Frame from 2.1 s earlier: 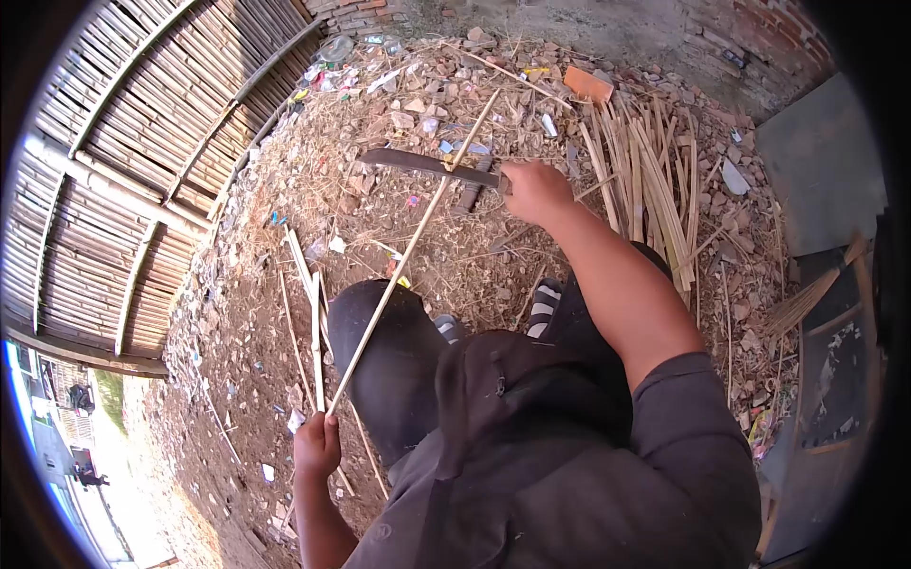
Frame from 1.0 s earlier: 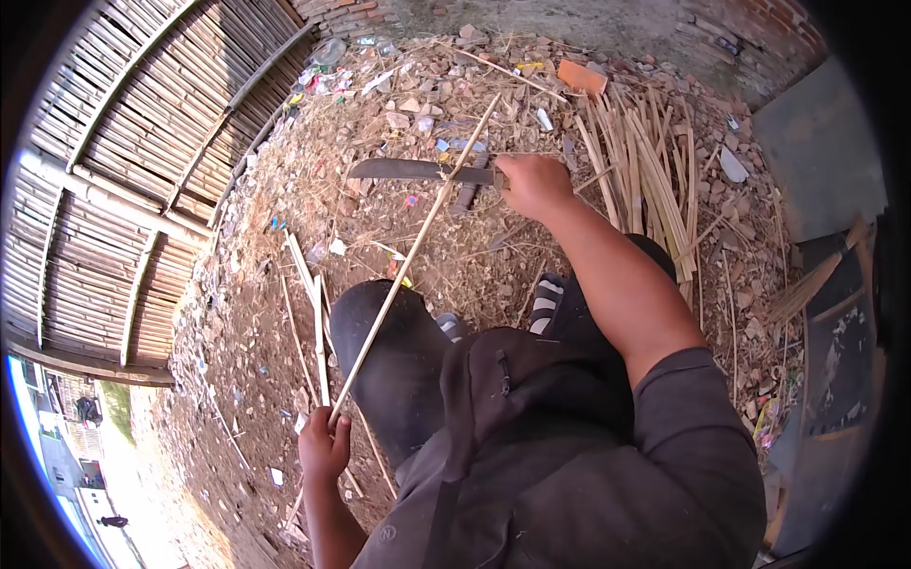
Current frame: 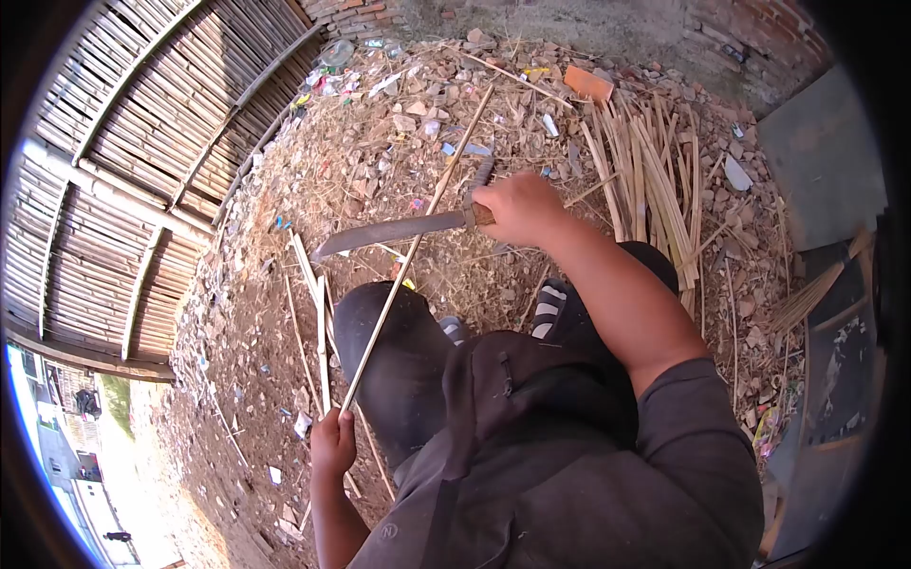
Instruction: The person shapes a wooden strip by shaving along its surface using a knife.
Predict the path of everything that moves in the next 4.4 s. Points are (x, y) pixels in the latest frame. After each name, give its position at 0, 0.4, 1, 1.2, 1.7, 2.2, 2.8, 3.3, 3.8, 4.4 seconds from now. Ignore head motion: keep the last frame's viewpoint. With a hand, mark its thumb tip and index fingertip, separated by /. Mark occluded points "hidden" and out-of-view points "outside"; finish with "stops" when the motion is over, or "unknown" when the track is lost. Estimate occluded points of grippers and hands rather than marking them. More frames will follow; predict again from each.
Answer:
long machete knife: (410, 228) (437, 183) (442, 178) (440, 170) (411, 259) (438, 168) (446, 161) (413, 259) (432, 183) (465, 144)
long bamboo strip: (406, 265) (407, 278) (404, 280) (404, 277) (398, 276) (394, 280) (390, 282) (391, 288) (387, 281) (391, 273)
left hand: (348, 411)/(344, 429) (333, 421)/(329, 437) (327, 429)/(328, 435) (328, 428)/(328, 437) (334, 425)/(333, 440) (329, 433)/(328, 446) (320, 436)/(316, 453) (326, 435)/(325, 448) (325, 440)/(325, 454) (320, 443)/(318, 458)
right hand: (487, 228)/(492, 210) (511, 198)/(516, 188) (514, 193)/(517, 182) (515, 196)/(519, 190) (485, 225)/(489, 215) (505, 205)/(510, 197) (518, 188)/(522, 181) (493, 217)/(491, 204) (505, 209)/(507, 198) (517, 195)/(522, 185)

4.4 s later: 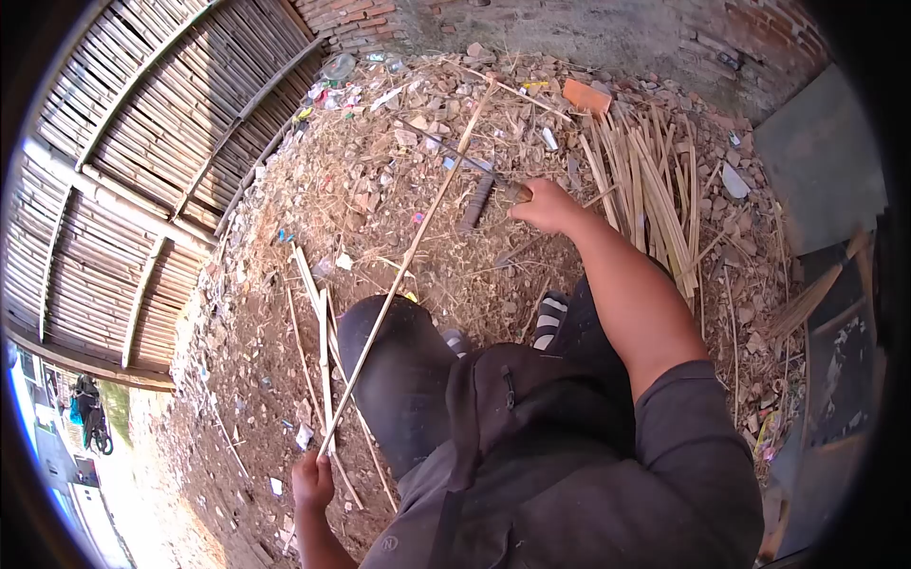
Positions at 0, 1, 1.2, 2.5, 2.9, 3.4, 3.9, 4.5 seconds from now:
long machete knife: (467, 159) (470, 142) (460, 150) (432, 196) (433, 195) (449, 178) (445, 173) (417, 243)
long bamboo strip: (394, 286) (404, 277) (405, 271) (408, 286) (401, 289) (401, 295) (399, 290) (406, 283)
left hand: (323, 454)/(321, 468) (330, 451)/(327, 466) (330, 448)/(327, 463) (358, 421)/(353, 432) (354, 415)/(351, 427) (348, 418)/(343, 433) (340, 426)/(339, 438) (339, 430)/(337, 443)
right hand: (518, 209)/(523, 199) (519, 195)/(525, 188) (516, 204)/(520, 198) (500, 233)/(500, 221) (500, 221)/(500, 211) (508, 211)/(514, 203) (509, 207)/(516, 199) (498, 231)/(496, 217)

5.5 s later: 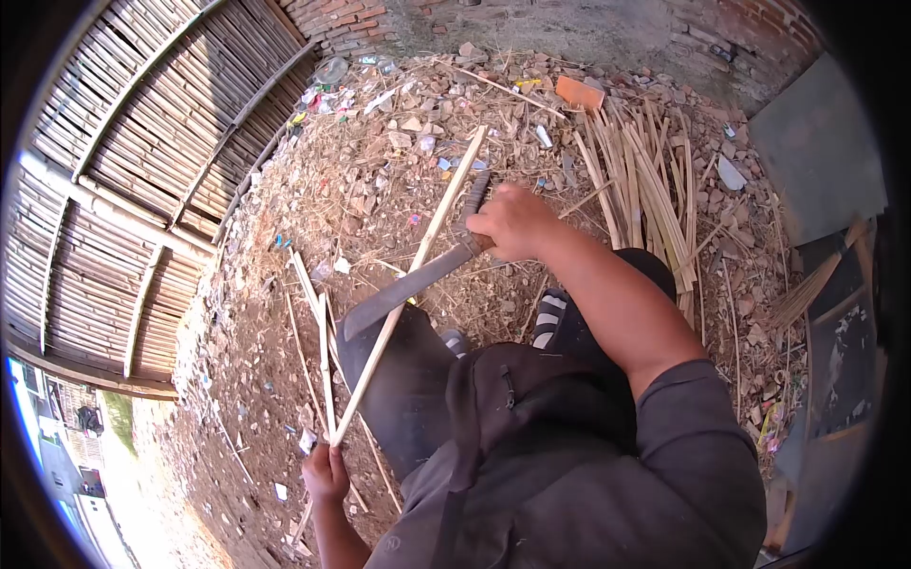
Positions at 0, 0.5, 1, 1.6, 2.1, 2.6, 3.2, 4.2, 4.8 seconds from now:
long machete knife: (417, 282) (428, 161) (416, 245) (402, 293) (412, 218) (469, 139) (413, 218) (399, 248) (413, 257)
long bamboo strip: (404, 293) (399, 290) (397, 284) (402, 273) (398, 288) (401, 291) (396, 283) (401, 277) (415, 281)
left hand: (333, 446)/(332, 460) (337, 447)/(335, 461) (358, 440)/(352, 451) (360, 428)/(353, 442) (354, 424)/(347, 436) (350, 427)/(342, 441) (355, 418)/(349, 433) (358, 420)/(362, 435) (364, 423)/(368, 438)
right hand: (494, 233)/(494, 222) (503, 198)/(508, 186) (495, 240)/(494, 226) (483, 251)/(481, 240) (485, 238)/(484, 228) (512, 198)/(518, 190) (485, 241)/(485, 229) (479, 251)/(477, 241) (487, 232)/(484, 221)

